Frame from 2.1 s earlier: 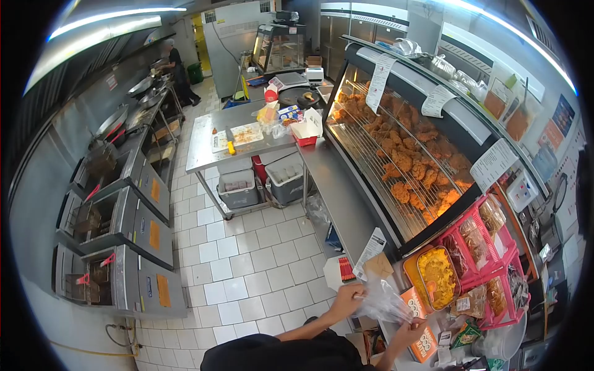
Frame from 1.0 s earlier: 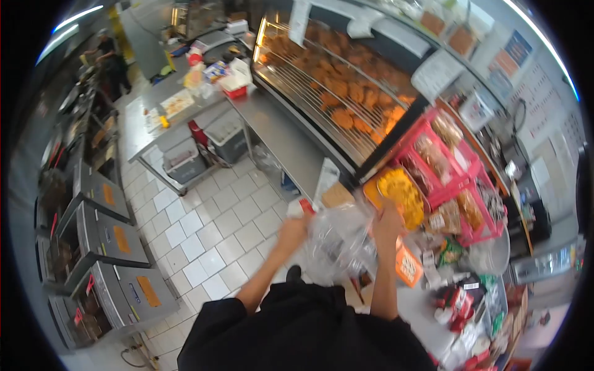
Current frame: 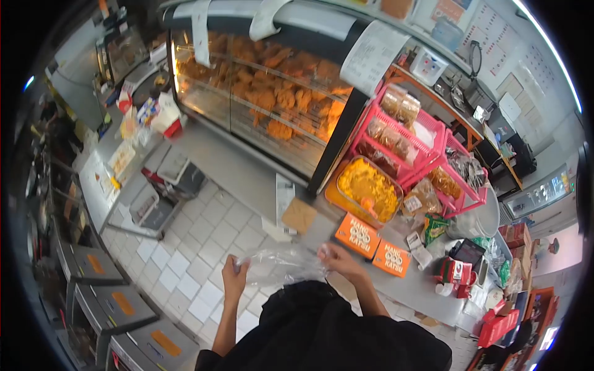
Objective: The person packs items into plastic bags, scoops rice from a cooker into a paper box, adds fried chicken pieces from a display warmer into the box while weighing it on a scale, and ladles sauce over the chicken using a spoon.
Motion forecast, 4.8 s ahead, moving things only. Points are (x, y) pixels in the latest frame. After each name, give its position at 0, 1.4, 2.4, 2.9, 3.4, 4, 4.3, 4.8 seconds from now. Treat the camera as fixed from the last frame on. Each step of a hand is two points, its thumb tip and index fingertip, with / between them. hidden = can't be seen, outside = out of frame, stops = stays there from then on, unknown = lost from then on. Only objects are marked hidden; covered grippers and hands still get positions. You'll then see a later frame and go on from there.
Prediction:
clear plastic bag: (283, 265) (287, 198) (292, 209) (301, 214) (319, 207) (300, 207) (292, 203) (290, 200)
brown paper food packet: (299, 215) (335, 194) (280, 209) hidden hidden (292, 207) (283, 202) (281, 198)
small clear plastic packet: hidden hidden hidden hidden hidden (380, 251) (308, 212) (294, 212)
left hand: (245, 261)/(243, 264) (269, 181)/(272, 182) (278, 202)/(275, 186) (310, 215)/(295, 192) (321, 230)/(310, 212) (294, 212)/(283, 194) (287, 215)/(281, 183) (289, 207)/(279, 179)
right hand: (323, 252)/(318, 250) (319, 204)/(351, 177) (394, 244)/(400, 246) (490, 271)/(488, 272) (491, 253)/(492, 256) (382, 262)/(378, 257) (308, 210)/(302, 207) (299, 201)/(294, 207)

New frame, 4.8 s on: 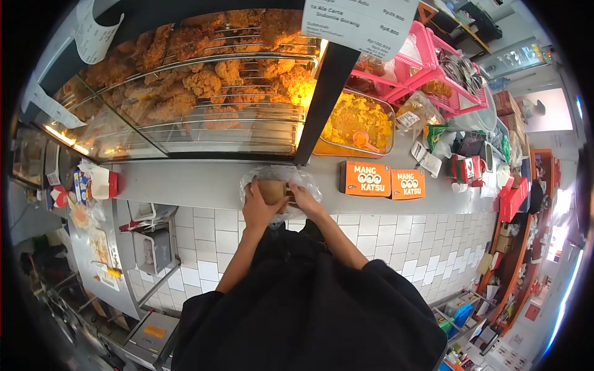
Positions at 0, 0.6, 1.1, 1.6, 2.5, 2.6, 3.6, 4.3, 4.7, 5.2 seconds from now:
clear plastic bag: (280, 186) (277, 198) (264, 226) (257, 222) (358, 189) (413, 180) (398, 194) (378, 200) (328, 198) (330, 221)
brown paper food packet: (271, 191) (272, 198) (270, 222) (315, 221) (367, 218) (397, 207) (405, 200) (388, 201) (334, 204) (328, 201)
left hand: (286, 199)/(256, 174) (237, 195)/(236, 199) (252, 243)/(255, 219) (266, 212)/(274, 195) (391, 213)/(396, 204) (423, 198)/(429, 192) (414, 164)/(403, 155) (391, 171)/(380, 161) (326, 204)/(318, 193) (323, 217)/(325, 210)
right hand: (290, 181)/(286, 185) (309, 202)/(312, 194) (279, 237)/(296, 189) (237, 258)/(231, 228) (397, 197)/(381, 184) (418, 207)/(417, 196) (486, 159)/(485, 159) (498, 159)/(495, 160) (484, 169)/(483, 167) (345, 197)/(345, 192)

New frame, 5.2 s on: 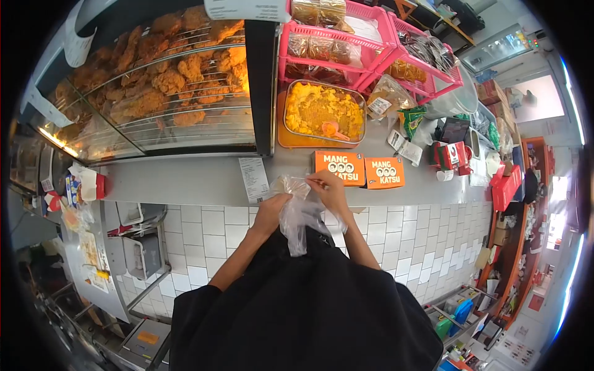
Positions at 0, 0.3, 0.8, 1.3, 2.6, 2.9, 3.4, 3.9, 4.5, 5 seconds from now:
clear plastic bag: (295, 210) (292, 215) (288, 183) (279, 188) (287, 184) (285, 185) (285, 187) (284, 178) stops
brown paper food packet: (293, 189) (291, 195) (288, 203) (288, 203) (290, 202) (290, 202) (277, 195) (289, 180) stops
white order receipt: (254, 179) (254, 179) (254, 179) (254, 179) (254, 179) (254, 179) (247, 176) (231, 235) (335, 237) (398, 208)
left hand: (289, 206)/(291, 198) (285, 202)/(289, 195) (288, 192)/(288, 195) (287, 193)/(286, 194) (289, 189)/(287, 189) (286, 197)/(287, 192) (242, 168)/(234, 168) (231, 218)/(230, 213) (339, 226)/(336, 225) (408, 193)/(399, 187)
right hand: (310, 184)/(310, 179) (295, 196)/(294, 192) (297, 199)/(293, 200) (297, 193)/(295, 194) (296, 189)/(299, 186) (301, 186)/(304, 183) (279, 208)/(285, 198) (443, 178)/(434, 185) (468, 165)/(467, 168) (466, 177)/(467, 182)

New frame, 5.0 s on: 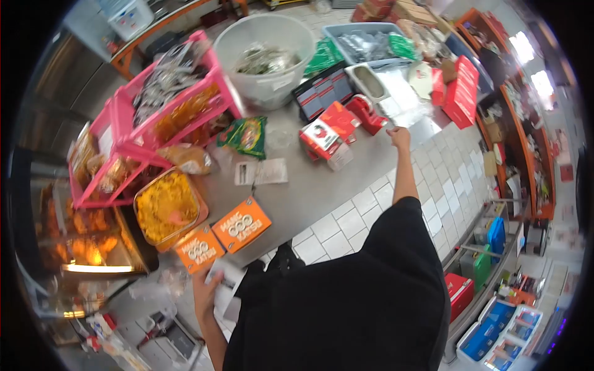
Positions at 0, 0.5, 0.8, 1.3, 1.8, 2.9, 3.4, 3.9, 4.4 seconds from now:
clear plastic bag: (162, 288) (162, 288) (162, 288) (158, 286) (165, 294) (175, 283) (167, 289) (163, 298) (166, 297)
brown paper food packet: (172, 281) (172, 281) (172, 281) (167, 282) (164, 290) hidden hidden (168, 294) (171, 294)
white order receipt: (226, 288) (225, 286) (212, 295) (170, 295) (175, 300) (182, 283) (186, 285) (174, 293) (186, 296)
left hand: (223, 272)/(219, 265) (219, 270)/(222, 260) (212, 299)/(208, 294) (162, 305)/(162, 295) (177, 309)/(174, 309) (198, 297)/(192, 292) (201, 300)/(198, 298) (197, 301)/(195, 303) (195, 303)/(194, 303)
right hand: (385, 130)/(391, 135) (233, 269)/(236, 257) (220, 274)/(222, 267) (180, 275)/(181, 273) (171, 276)/(167, 271) (381, 126)/(378, 118) (382, 132)/(383, 134) (182, 310)/(185, 302) (180, 295)/(187, 288)

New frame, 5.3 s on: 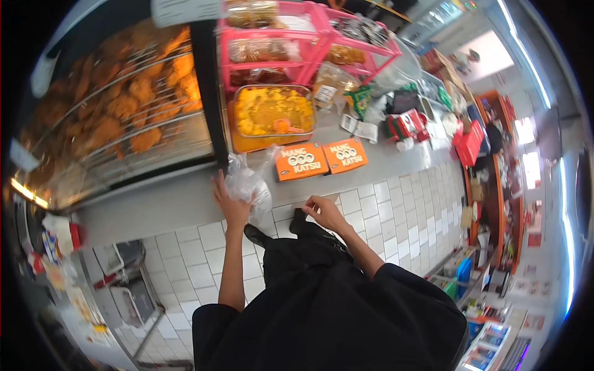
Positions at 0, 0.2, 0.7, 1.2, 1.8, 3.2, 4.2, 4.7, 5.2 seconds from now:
clear plastic bag: (247, 184) (228, 187) (371, 213) (450, 129) (447, 117) (445, 129) stops
white order receipt: (260, 202) (260, 197) (394, 235) (453, 159) (457, 127) hidden hidden hidden hidden
left hand: (249, 193)/(225, 173) (245, 194)/(239, 178) (393, 221)/(397, 214) (459, 145)/(455, 144) (460, 124)/(456, 118) (454, 225)/(447, 223) (340, 304)/(341, 302) (236, 315)/(234, 314) (216, 280)/(214, 277)
right hand: (304, 210)/(309, 208) (321, 226)/(323, 224) (405, 224)/(389, 219) (417, 228)/(412, 229) (435, 248)/(431, 249) (438, 214)/(437, 213) (322, 241)/(320, 240) (304, 253)/(308, 253) (256, 249)/(256, 247)

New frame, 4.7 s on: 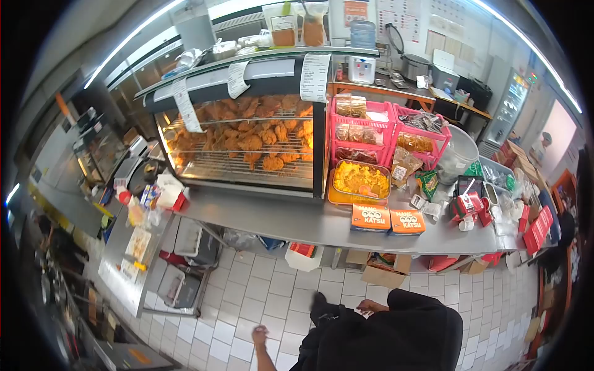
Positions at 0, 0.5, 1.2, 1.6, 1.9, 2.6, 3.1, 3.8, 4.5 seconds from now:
left hand: (264, 327)/(264, 326) (268, 292)/(268, 291) (256, 298)/(254, 301) (358, 308)/(354, 305) (409, 303)/(408, 301) (447, 262)/(441, 261) (446, 248)/(444, 245) (443, 249)/(440, 243) (438, 243)/(434, 240)
right hand: (353, 308)/(357, 311) (314, 279)/(316, 280) (324, 358)/(320, 360) outside/(356, 370) (387, 370)/(384, 370) (399, 349)/(394, 347) (404, 347)/(400, 346) (412, 352)/(408, 350) (410, 352)/(405, 351)

